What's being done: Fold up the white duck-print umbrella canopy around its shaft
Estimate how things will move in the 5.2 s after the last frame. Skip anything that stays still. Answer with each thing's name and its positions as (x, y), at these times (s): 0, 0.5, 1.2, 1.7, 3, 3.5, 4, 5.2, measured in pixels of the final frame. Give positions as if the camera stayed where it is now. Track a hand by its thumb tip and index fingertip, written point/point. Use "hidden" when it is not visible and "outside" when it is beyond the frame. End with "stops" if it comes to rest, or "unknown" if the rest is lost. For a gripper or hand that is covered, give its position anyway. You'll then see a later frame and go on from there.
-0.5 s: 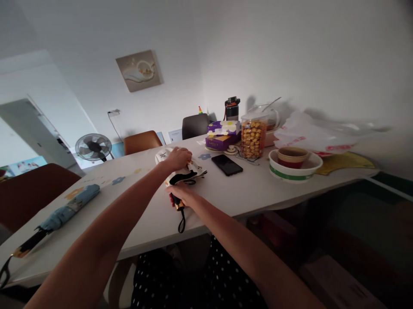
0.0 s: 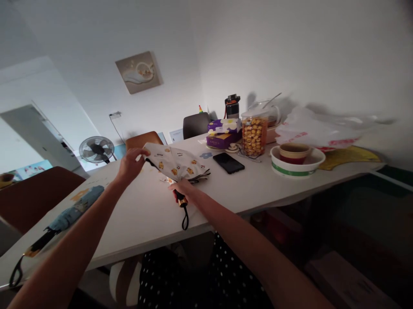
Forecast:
white duck-print umbrella: (177, 167) (175, 170) (173, 169) (178, 162) (180, 174) (181, 176) (174, 172) (172, 175)
left hand: (143, 158)/(149, 156) (140, 188)/(146, 185) (134, 188)/(144, 185) (170, 154)/(172, 158) (173, 157)/(175, 151) (181, 155)/(185, 158) (138, 172)/(141, 169) (128, 195)/(131, 194)
right hand: (169, 189)/(173, 191) (166, 181)/(173, 185) (168, 184)/(173, 187) (167, 186)/(172, 187) (164, 190)/(170, 195) (161, 192)/(168, 195) (167, 190)/(171, 190) (168, 182)/(172, 186)

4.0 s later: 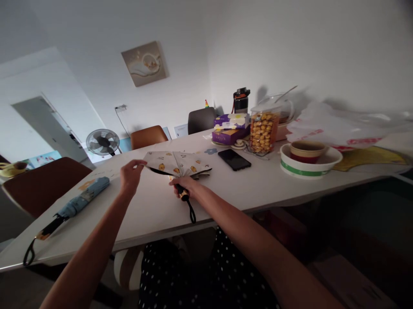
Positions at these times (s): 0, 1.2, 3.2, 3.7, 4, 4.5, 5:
left hand: (142, 165)/(145, 163) (132, 188)/(135, 187) (177, 157)/(177, 151) (197, 160)/(202, 160) (174, 147)/(178, 143) (154, 170)/(155, 166) (144, 183)/(143, 180)

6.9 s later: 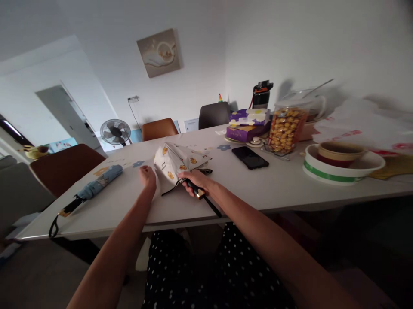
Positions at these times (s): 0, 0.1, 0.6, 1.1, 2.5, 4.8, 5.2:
white duck-print umbrella: (179, 163) (179, 162) (186, 156) (182, 159) (186, 166) (188, 155) (199, 157)
left hand: (150, 165)/(151, 164) (153, 165)/(151, 161) (180, 153)/(183, 154) (172, 159)/(176, 155) (210, 165)/(208, 161) (183, 158)/(188, 163) (181, 158)/(181, 158)
right hand: (178, 175)/(184, 180) (178, 176)/(184, 180) (179, 172)/(185, 178) (175, 178)/(179, 182) (180, 178)/(182, 182) (178, 175)/(183, 179) (185, 171)/(188, 174)

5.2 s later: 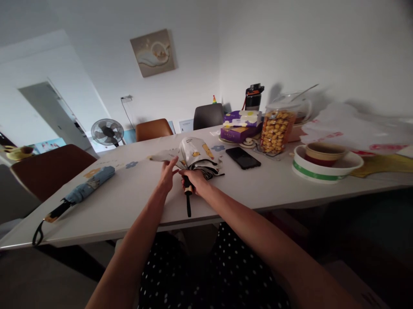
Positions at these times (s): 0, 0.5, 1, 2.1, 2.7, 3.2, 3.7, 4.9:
white duck-print umbrella: (193, 158) (189, 157) (188, 155) (190, 156) (189, 155) (193, 149) (188, 145) (178, 152)
left hand: (175, 158)/(175, 159) (166, 162)/(167, 161) (160, 159)/(160, 157) (184, 167)/(186, 166) (173, 162)/(172, 163) (172, 159)/(173, 156) (184, 143)/(191, 147) (159, 133)/(159, 141)
right hand: (180, 172)/(182, 174) (190, 155)/(187, 167) (185, 160)/(185, 171) (184, 163)/(185, 171) (186, 161)/(186, 166) (185, 160)/(186, 169) (181, 160)/(182, 170) (182, 165)/(186, 169)

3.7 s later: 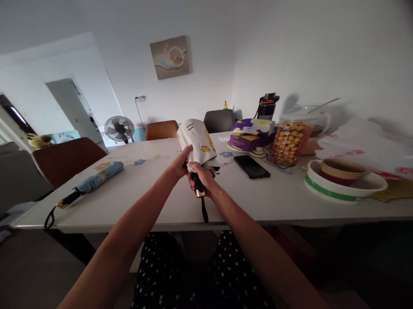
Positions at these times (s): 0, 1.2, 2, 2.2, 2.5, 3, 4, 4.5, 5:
white duck-print umbrella: (197, 149) (186, 154) (187, 155) (187, 157) (183, 161) (177, 171) (202, 167) (204, 168) hidden
left hand: (193, 146)/(200, 150) (169, 134)/(169, 141) (189, 151)/(189, 155) (186, 153)/(190, 153) (181, 159)/(187, 158) (154, 158)/(166, 155) (205, 164)/(205, 157) (204, 167)/(208, 165) unknown
right hand: (189, 163)/(189, 172) (190, 167)/(194, 172) (185, 172)/(187, 177) (182, 176)/(184, 183) (179, 177)/(180, 181) (178, 188)/(181, 192) (186, 174)/(185, 180) unknown

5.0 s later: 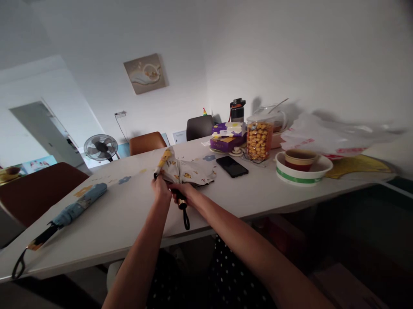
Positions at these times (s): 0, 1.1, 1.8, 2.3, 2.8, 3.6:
white duck-print umbrella: hidden (178, 174) (179, 174) (174, 176) (159, 182) (168, 172)

